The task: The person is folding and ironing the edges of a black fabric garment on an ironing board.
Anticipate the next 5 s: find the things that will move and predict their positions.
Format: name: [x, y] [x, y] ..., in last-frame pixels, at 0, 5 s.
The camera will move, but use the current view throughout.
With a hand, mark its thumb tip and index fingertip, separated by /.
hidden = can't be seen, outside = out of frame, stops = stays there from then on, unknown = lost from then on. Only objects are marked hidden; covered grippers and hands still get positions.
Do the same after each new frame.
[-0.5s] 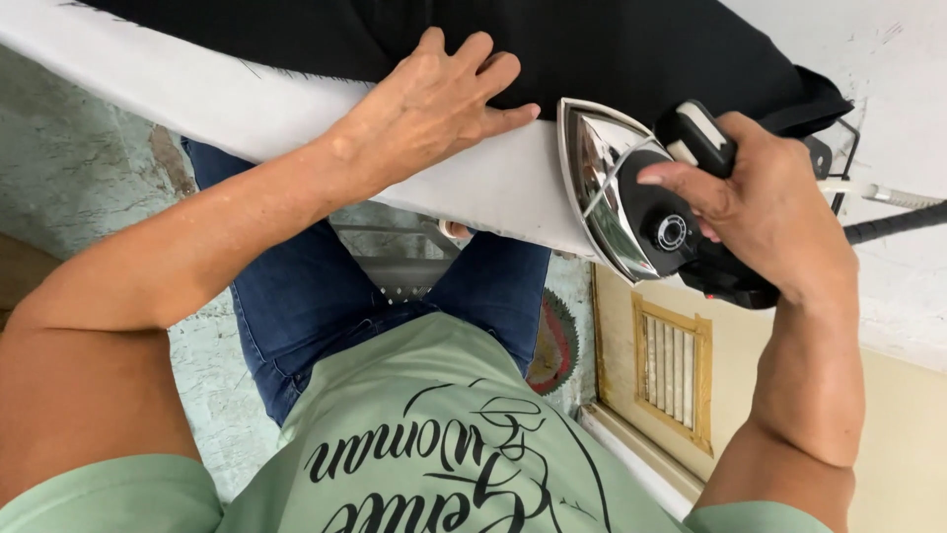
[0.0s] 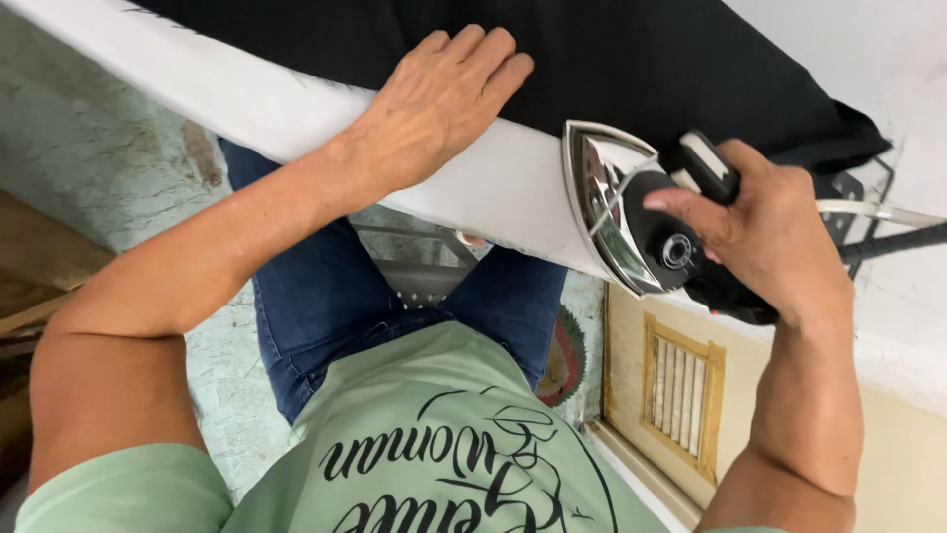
chrome steam iron with black handle: [663, 225] [844, 262]
black fabric garment: [555, 56] outside
right hand: [652, 199]/[731, 210] outside

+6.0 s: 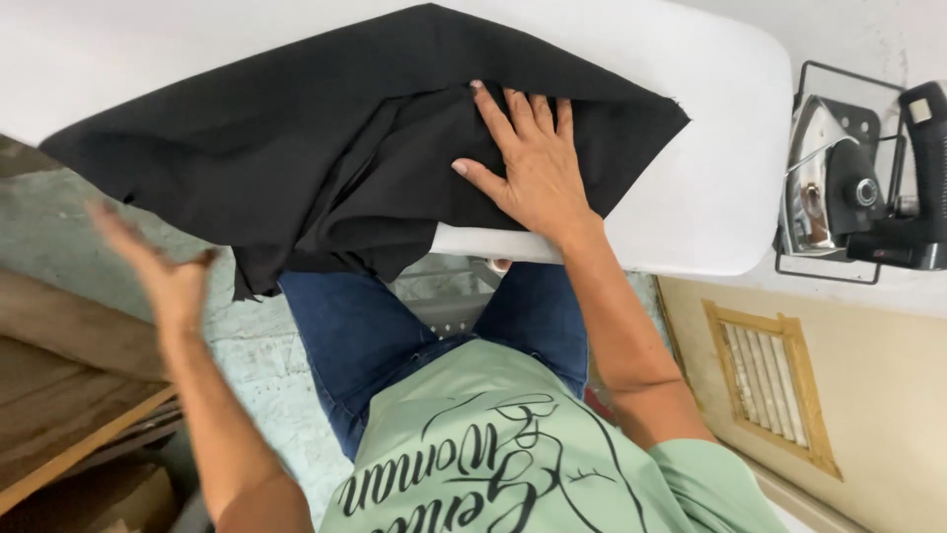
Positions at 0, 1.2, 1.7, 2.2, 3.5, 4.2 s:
black fabric garment: [377, 141] [405, 134] [433, 149] [453, 160] [469, 171] [465, 185]
left hand: [191, 262]/[77, 204] [353, 89]/outside [421, 32]/[420, 18] [581, 100]/[600, 63] [635, 116]/[635, 121] [637, 133]/[654, 136]
right hand: [455, 164]/[475, 89] [451, 187]/[478, 124] [642, 184]/[665, 170] [658, 139]/[675, 126] [684, 152]/[660, 140] [675, 151]/[657, 149]

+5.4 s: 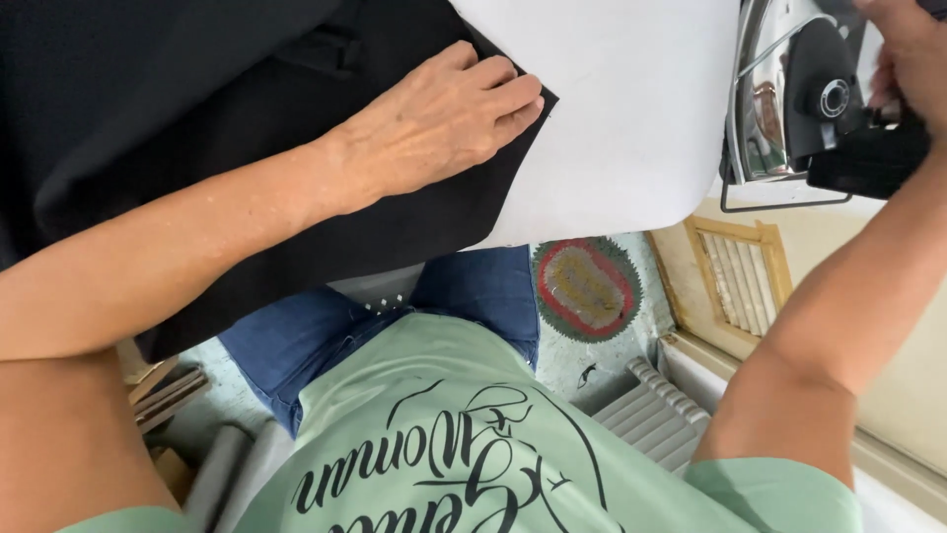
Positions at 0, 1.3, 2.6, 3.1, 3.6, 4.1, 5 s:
chrome steam iron with black handle: hidden [666, 151] [660, 145] [645, 113] [618, 95] [598, 93] [571, 62]
black fabric garment: [252, 126] [219, 132] [221, 166] [228, 163] [213, 183] [204, 179] [207, 168]
left hand: [512, 101]/[520, 100] [474, 93]/[512, 86] outside outside/[393, 1] outside/[390, 1] outside outside

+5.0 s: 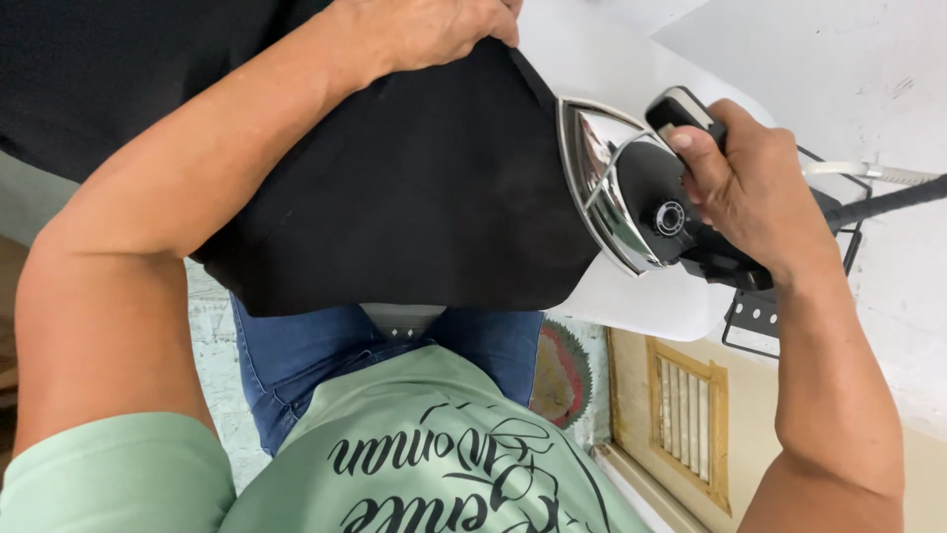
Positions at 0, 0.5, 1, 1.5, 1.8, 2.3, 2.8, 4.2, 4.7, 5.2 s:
chrome steam iron with black handle: [654, 194] [633, 167] [621, 159] [631, 158] [633, 156] [626, 147] [609, 127] [589, 110] [590, 108] [583, 103]
black fabric garment: [333, 163] [330, 159] [321, 154] [314, 133] [311, 129] [313, 127] [307, 126] hidden [302, 143] [294, 118]
left hand: [478, 13]/[515, 29] [492, 19]/[519, 34] [494, 6]/[511, 23] outside outside outside/[478, 4] outside/[466, 6] unknown
right hand: [675, 124]/[714, 164] [657, 88]/[690, 137] [638, 76]/[678, 125] [651, 71]/[693, 127] [651, 75]/[697, 131] [645, 81]/[688, 124] [620, 58]/[666, 102] [586, 18]/[653, 71] [587, 14]/[651, 67] [579, 12]/[643, 68]

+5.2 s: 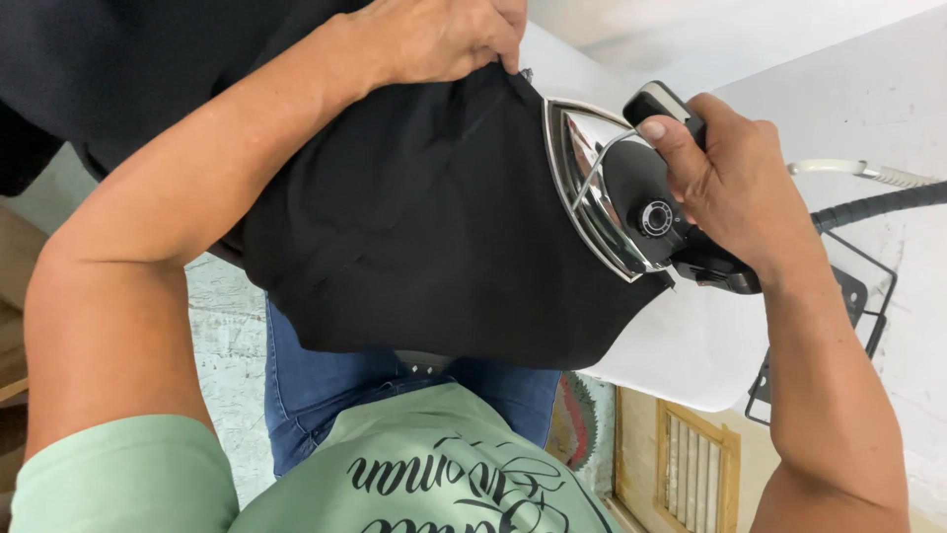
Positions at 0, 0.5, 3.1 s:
chrome steam iron with black handle: [642, 192] [633, 180] [612, 161]
left hand: [500, 49]/[512, 67] [503, 46]/[514, 67] [512, 32]/[530, 9]
right hand: [647, 117]/[701, 169] [636, 99]/[693, 152] [616, 61]/[664, 125]

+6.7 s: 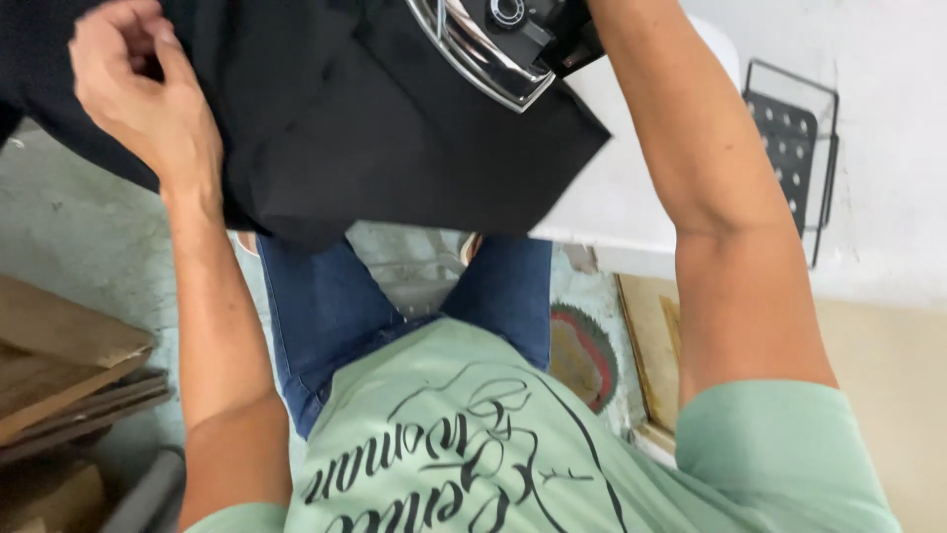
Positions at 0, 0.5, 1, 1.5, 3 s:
chrome steam iron with black handle: hidden [705, 186] [728, 168] [671, 168] [643, 112]
black fabric garment: [326, 111] [326, 111] [331, 116] [338, 122] [271, 72]
left hand: [151, 31]/[148, 18] [156, 0]/[133, 44] unknown

